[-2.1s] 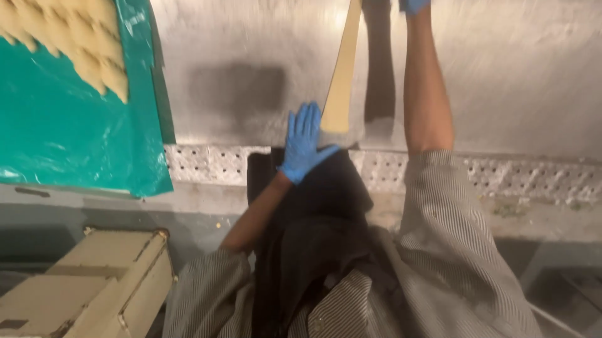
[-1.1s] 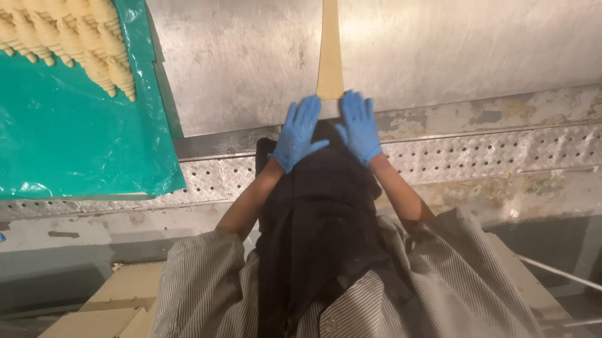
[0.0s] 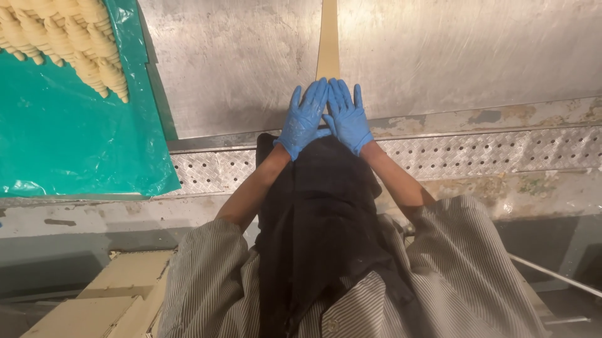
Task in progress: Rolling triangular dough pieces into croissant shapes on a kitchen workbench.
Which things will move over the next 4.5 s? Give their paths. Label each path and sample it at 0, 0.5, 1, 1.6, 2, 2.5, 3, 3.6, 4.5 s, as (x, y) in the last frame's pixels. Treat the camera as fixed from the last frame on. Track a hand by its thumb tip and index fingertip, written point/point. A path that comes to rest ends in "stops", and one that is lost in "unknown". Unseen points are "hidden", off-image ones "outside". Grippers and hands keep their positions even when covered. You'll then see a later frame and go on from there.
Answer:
triangular croissant dough piece: (328, 52) (328, 50) (328, 49) (329, 47) (327, 48) (327, 45) (332, 39) (338, 68) (360, 69)
left hand: (332, 130)/(326, 85) (325, 94)/(327, 82) (324, 91)/(327, 78) (325, 93)/(328, 74) (325, 92)/(327, 73) (330, 79)/(337, 57) (321, 40)/(326, 27) (333, 76)/(342, 54) (348, 81)/(360, 59)
right hand: (324, 116)/(329, 85) (330, 94)/(332, 85) (329, 94)/(332, 83) (329, 93)/(332, 79) (328, 91)/(332, 77) (330, 87)/(337, 64) (336, 52)/(338, 34) (347, 77)/(367, 74) (364, 82)/(392, 74)

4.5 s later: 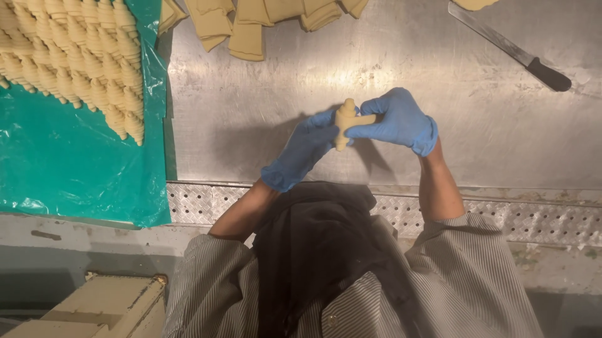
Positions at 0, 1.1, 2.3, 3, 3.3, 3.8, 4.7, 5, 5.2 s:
triangular croissant dough piece: (345, 122) (347, 123) (347, 127) (346, 126) (344, 126) (306, 115) (165, 109) (164, 101) (152, 97)
left hand: (337, 130)/(348, 114) (340, 128)/(351, 111) (342, 135)/(356, 117) (343, 134)/(353, 113) (336, 132)/(344, 114) (280, 129)/(287, 105) (143, 118)/(129, 106) (145, 106)/(128, 91) (135, 97)/(106, 84)
right hand: (350, 133)/(374, 128) (359, 130)/(380, 129) (361, 128)/(376, 128) (358, 126)/(369, 126) (350, 125)/(359, 125) (303, 112)/(309, 111) (261, 71)/(259, 64) (334, 53)/(333, 66) outside

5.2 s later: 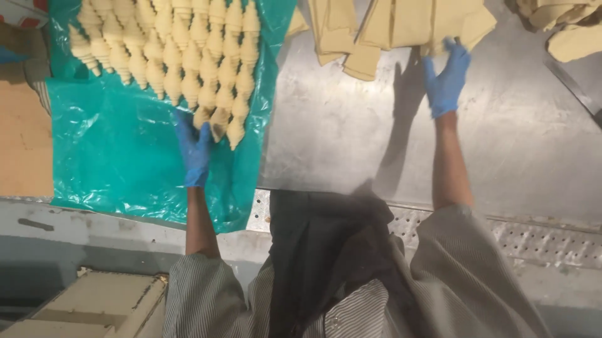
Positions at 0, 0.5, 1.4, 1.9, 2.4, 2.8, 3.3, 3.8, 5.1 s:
triangular croissant dough piece: (201, 116) (167, 109) stops
triangular croissant dough piece: (476, 26) (476, 26) outside outside (378, 141) (371, 162) (375, 145) (361, 147) (369, 119)
left hand: (208, 127)/(179, 112) (231, 158)/(223, 142) (297, 112)/(294, 97) (338, 117)/(335, 109) (374, 150)/(377, 143) (372, 176)/(374, 170) (372, 171)/(374, 162) (366, 196)/(366, 178) (376, 182)/(374, 157)
right hand: (428, 57)/(448, 42) outside outside outside (392, 144)/(382, 143) (389, 148)/(365, 155) (388, 119)/(374, 113) (366, 127)/(358, 123) unknown

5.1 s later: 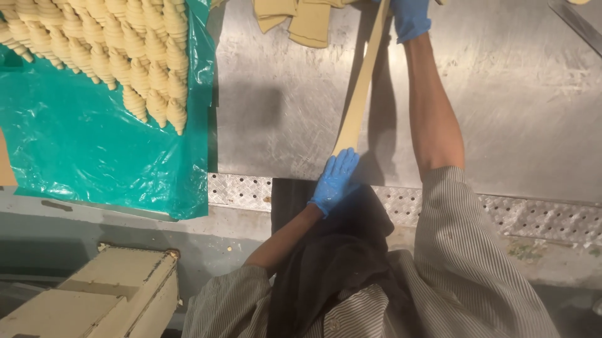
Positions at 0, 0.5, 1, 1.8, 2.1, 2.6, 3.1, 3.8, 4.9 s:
triangular croissant dough piece: (357, 103) (359, 102) (345, 123) (345, 123) (345, 127) (344, 120) (344, 117) (341, 125) (341, 122)
left hand: (358, 182)/(355, 154) (364, 183)/(359, 151) (338, 191)/(325, 157) (321, 200)/(312, 169) (335, 204)/(334, 170) (333, 194)/(334, 156) (335, 183)/(338, 151) (333, 165)/(337, 153) (336, 156)/(337, 146)

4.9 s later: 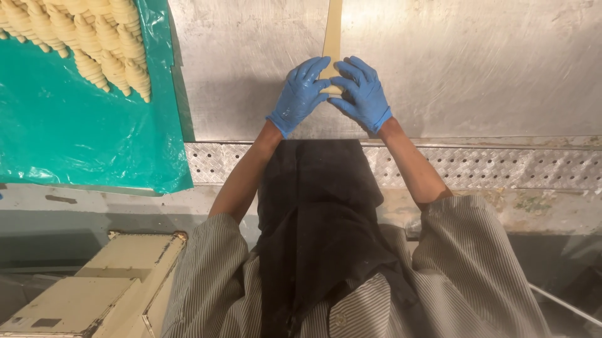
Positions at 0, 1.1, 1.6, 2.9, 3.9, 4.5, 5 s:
triangular croissant dough piece: (331, 58) (333, 65) (353, 114) (358, 130) (349, 121) (360, 126) (361, 126)
left hand: (329, 96)/(329, 83) (323, 72)/(327, 53) (341, 134)/(348, 108) (356, 152)/(368, 122) (351, 140)/(354, 121) (356, 148)/(367, 120) (354, 149)/(362, 118)
right hand: (330, 101)/(333, 81) (338, 79)/(348, 62) (361, 126)/(377, 125) (370, 138)/(383, 131) (370, 137)/(382, 131) (373, 133)/(380, 127) (376, 134)/(382, 129)

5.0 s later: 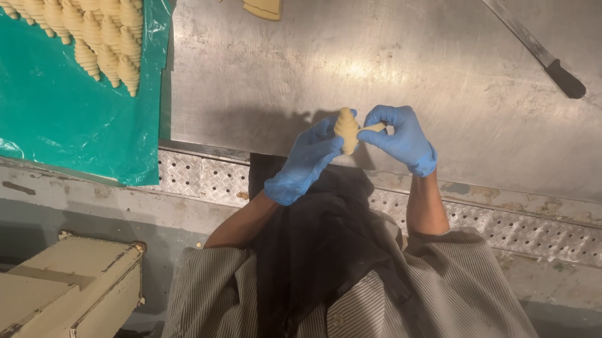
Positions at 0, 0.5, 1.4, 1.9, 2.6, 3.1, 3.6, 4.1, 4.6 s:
triangular croissant dough piece: (346, 131) (343, 129) (333, 125) (311, 114) (217, 80) (149, 69) (56, 44) (61, 38) (68, 34)
left hand: (341, 140)/(349, 118) (342, 141)/(352, 119) (328, 132)/(337, 113) (300, 118)/(317, 102) (197, 90)/(216, 64) (143, 83)/(154, 60) (64, 52)/(43, 34) (68, 47)/(53, 29) (59, 54)/(24, 34)
right hand: (360, 136)/(365, 133) (354, 133)/(360, 130) (347, 125)/(352, 123) (325, 110)/(331, 110) (229, 61)/(226, 64) (140, 47)/(142, 27) (146, 28)/(157, 14) (161, 22)/(171, 13) outside

